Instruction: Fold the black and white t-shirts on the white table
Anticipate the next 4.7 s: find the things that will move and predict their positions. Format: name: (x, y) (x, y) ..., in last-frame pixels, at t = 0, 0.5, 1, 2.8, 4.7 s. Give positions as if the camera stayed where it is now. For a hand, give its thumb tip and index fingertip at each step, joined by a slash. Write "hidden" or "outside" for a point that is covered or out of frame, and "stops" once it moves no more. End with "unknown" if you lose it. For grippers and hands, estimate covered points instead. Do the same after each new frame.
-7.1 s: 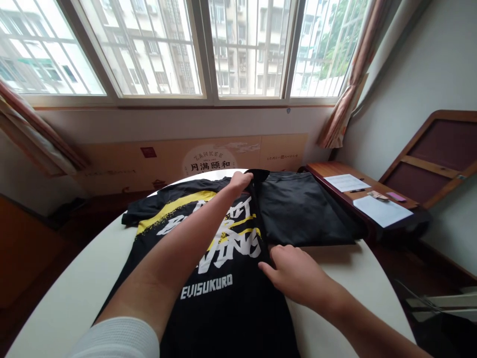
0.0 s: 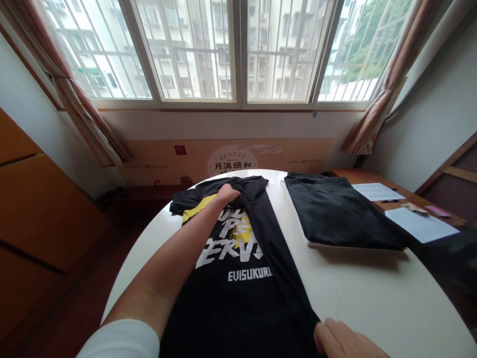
black t-shirt with white and yellow print: (235, 261) (235, 262) (235, 264) (237, 241) (233, 254)

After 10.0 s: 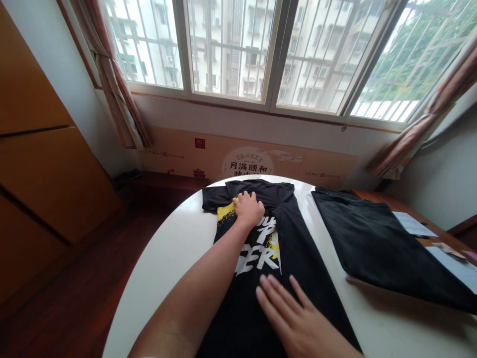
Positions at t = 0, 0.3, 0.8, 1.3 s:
black t-shirt with white and yellow print: (267, 264) (265, 267) (261, 271) (254, 270)
left hand: (260, 202)/(253, 193) (260, 202)/(253, 192) (229, 191)/(219, 184) (228, 187)/(222, 186)

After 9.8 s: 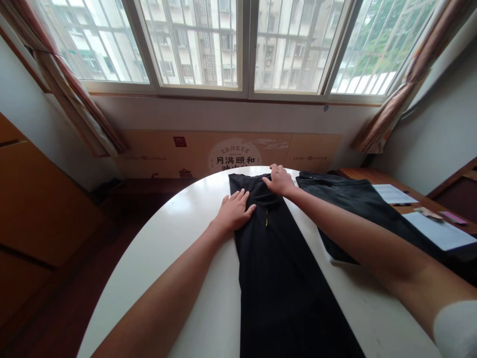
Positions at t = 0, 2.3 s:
black t-shirt with white and yellow print: (282, 264) (280, 276)
left hand: (255, 205)/(250, 193) outside

